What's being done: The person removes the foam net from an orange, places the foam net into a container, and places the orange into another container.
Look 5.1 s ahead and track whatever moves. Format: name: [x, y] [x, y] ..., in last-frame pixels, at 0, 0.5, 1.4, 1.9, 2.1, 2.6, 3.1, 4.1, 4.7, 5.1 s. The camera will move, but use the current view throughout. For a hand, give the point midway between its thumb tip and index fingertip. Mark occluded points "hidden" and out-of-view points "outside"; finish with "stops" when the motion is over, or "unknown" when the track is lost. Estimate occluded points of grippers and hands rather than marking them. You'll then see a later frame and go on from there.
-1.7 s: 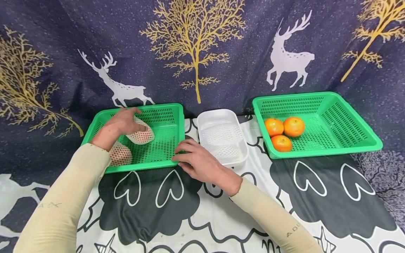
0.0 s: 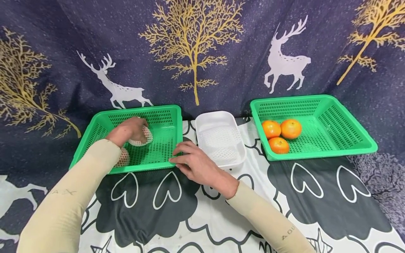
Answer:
orange: [139, 134] [141, 132] [150, 125] [155, 125] [157, 125] [166, 127] [179, 128] [194, 131] [195, 129] [198, 130]
white foam net: [141, 135] [143, 133] [154, 126] [158, 126] [159, 126] [168, 127] [179, 128] [192, 132] [194, 130] [195, 130]
left hand: [143, 134] [147, 130] [155, 120] [159, 122] [159, 122] [168, 123] [181, 123] [193, 127] [194, 126] [196, 127]

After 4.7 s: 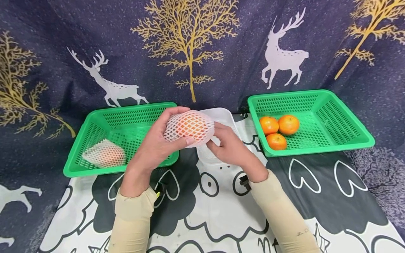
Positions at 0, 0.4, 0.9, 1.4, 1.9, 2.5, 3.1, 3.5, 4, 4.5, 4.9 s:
orange: [190, 127] [194, 128] [198, 129] [202, 129] [205, 131] [208, 131] [213, 130] [218, 130] [224, 128] [230, 124] [233, 121]
white foam net: [189, 128] [191, 128] [195, 129] [197, 129] [199, 131] [201, 131] [201, 130] [200, 128] [199, 127] [201, 126] [201, 124]
left hand: [190, 124] [192, 125] [196, 126] [200, 128] [202, 130] [205, 130] [202, 129] [198, 127] [193, 127] stops
right hand: [201, 136] [216, 127] [214, 131] [208, 134] [205, 137] [208, 138] [212, 135] [216, 133] [220, 129] [225, 126] [229, 122]

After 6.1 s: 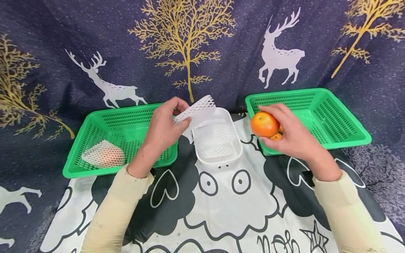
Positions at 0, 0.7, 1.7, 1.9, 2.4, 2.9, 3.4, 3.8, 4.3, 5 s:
orange: [265, 124] [279, 129] [293, 133] [294, 134] [294, 136] stops
white foam net: [196, 111] [203, 106] [214, 109] [215, 114] [216, 117] stops
left hand: [188, 114] [195, 107] [204, 110] [206, 114] [208, 117] stops
right hand: [261, 124] [274, 129] [292, 134] [293, 134] stops

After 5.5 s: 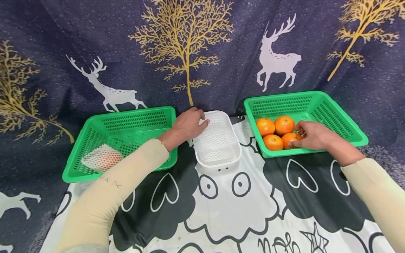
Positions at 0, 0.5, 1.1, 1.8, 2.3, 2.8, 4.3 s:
left hand: [205, 120] [205, 120] [198, 118] [187, 125] [172, 130] [149, 132] [118, 137]
right hand: [293, 137] [291, 127] [267, 124] [237, 132] [215, 140] [200, 146] [170, 164]

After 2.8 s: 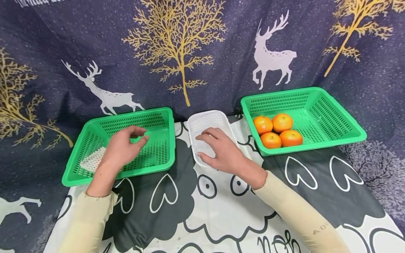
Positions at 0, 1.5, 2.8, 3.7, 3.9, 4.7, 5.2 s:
orange: [109, 163] [109, 163] [111, 162] [114, 161] [113, 160] [119, 157] [127, 153]
white foam net: [94, 161] [94, 161] [111, 160] [115, 159] [115, 158] [120, 156] [128, 153]
left hand: [145, 134] [115, 140] [110, 156] [114, 158] [114, 158] [122, 152] [131, 148]
right hand: [196, 146] [166, 165] stops

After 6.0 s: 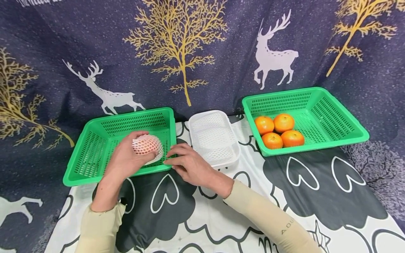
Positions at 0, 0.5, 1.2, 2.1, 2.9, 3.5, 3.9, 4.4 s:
orange: [147, 148] [153, 144] [157, 140] [180, 140] [195, 140] [198, 140] [203, 141] [208, 140]
white foam net: [147, 148] [154, 144] [158, 140] [178, 140] [190, 140] [191, 141] [192, 141] [195, 140]
left hand: [150, 142] [157, 138] [161, 135] [184, 137] [197, 138] [195, 137] [195, 138] [192, 138]
right hand: [167, 165] [166, 165] [171, 162] [197, 137] [201, 145] [202, 144] [206, 144] [210, 142]

